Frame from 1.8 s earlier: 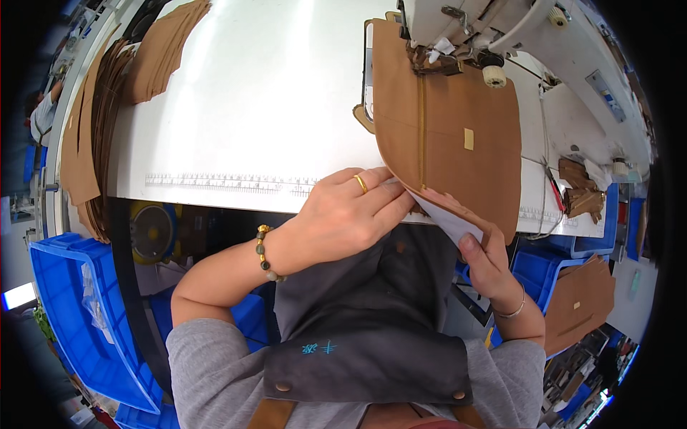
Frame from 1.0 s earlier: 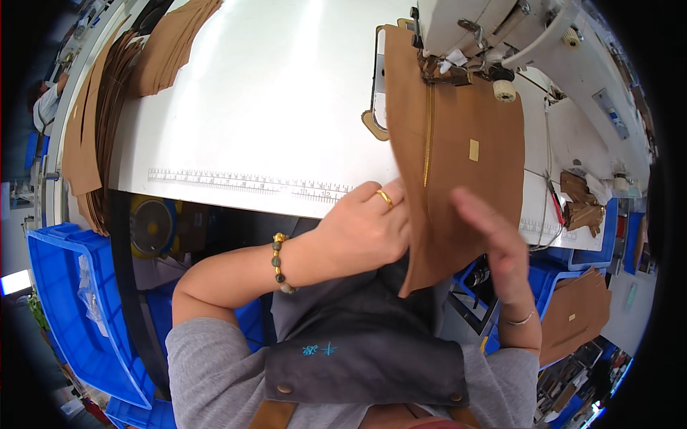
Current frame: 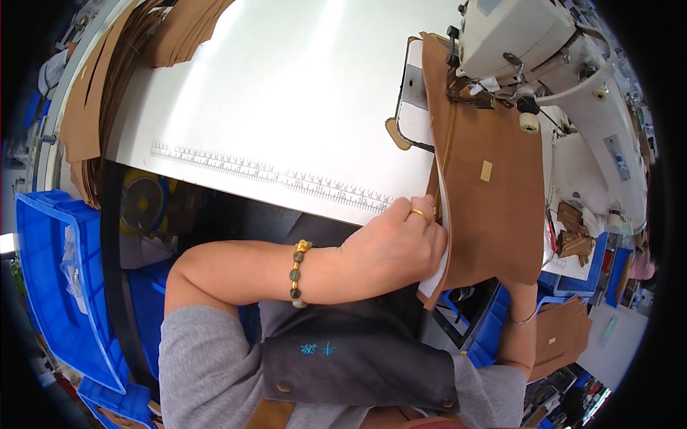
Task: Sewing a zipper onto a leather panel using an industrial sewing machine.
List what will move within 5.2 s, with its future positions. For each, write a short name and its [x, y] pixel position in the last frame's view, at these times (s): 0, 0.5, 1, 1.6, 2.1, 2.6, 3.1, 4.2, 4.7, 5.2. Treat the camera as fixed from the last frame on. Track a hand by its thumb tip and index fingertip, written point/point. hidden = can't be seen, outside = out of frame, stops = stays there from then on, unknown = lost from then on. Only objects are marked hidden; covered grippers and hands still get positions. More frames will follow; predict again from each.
brown leather panel with gold zipper: [476, 164] [473, 163] [469, 158] [469, 160] [463, 164] [458, 163] [463, 163] [462, 153] [465, 133] [465, 124]
left hand: [418, 238]/[412, 232] [399, 242]/[411, 220] [380, 243]/[411, 226] [387, 241]/[416, 228] [382, 245]/[409, 229] [364, 243]/[377, 222] [394, 222]/[420, 160] [401, 226]/[428, 159] [416, 182]/[436, 118] [424, 169]/[436, 107]
right hand: [482, 252]/[490, 227] [487, 179]/[497, 148] [489, 175]/[501, 141] [484, 215]/[498, 176] [517, 235]/[527, 210] [400, 264]/[416, 223] [408, 267]/[423, 226] [421, 230]/[439, 166] [430, 186]/[445, 128] [432, 168]/[450, 115]

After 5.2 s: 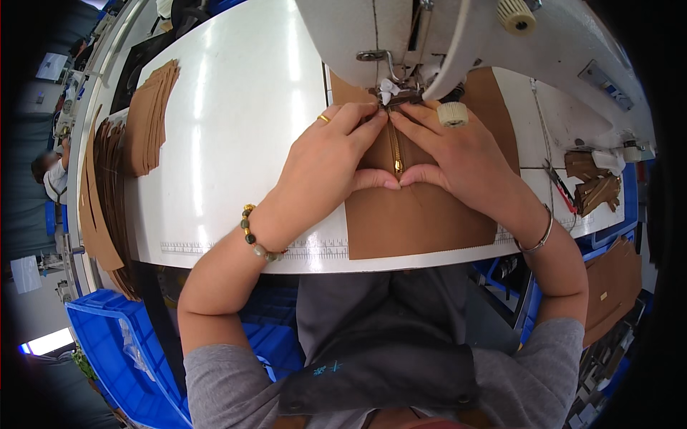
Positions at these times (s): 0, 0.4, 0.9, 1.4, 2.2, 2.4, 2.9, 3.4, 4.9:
brown leather panel with gold zipper: [419, 118] [419, 118] [420, 119] [419, 116] [412, 125] [411, 124] [411, 124] [406, 119] [402, 120]
left hand: [392, 186]/[381, 115] [383, 217]/[380, 160] [385, 222]/[388, 164] [383, 217]/[390, 158] [388, 170]/[384, 121] [389, 169]/[383, 122] [389, 171]/[384, 124] [391, 184]/[387, 126] [388, 161]/[382, 112]
right hand: [401, 180]/[399, 116] [411, 203]/[410, 159] [415, 205]/[406, 163] [416, 207]/[405, 159] [406, 167]/[398, 117] [408, 167]/[395, 112] [422, 157]/[406, 116] [409, 184]/[401, 127] [404, 162]/[397, 110]

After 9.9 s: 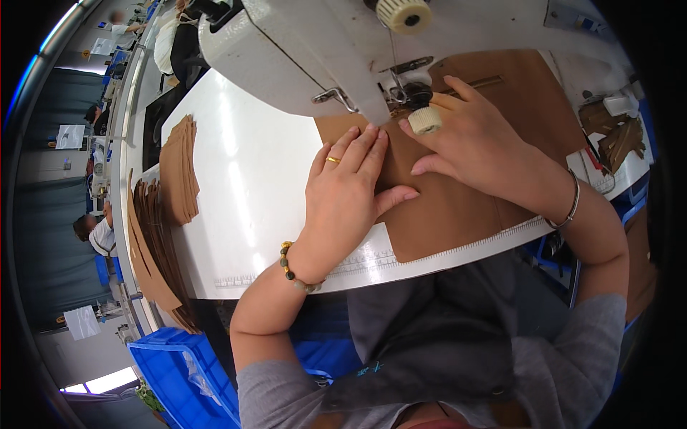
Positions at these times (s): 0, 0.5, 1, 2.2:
brown leather panel with gold zipper: [456, 156] [456, 151] [453, 141] [457, 118]
left hand: [407, 194]/[381, 134] [406, 190]/[378, 131] [406, 186]/[377, 128] [392, 166]/[377, 122]
right hand: [418, 171]/[409, 123] [416, 169]/[405, 119] [423, 121]/[430, 99] [359, 243]/[355, 148]

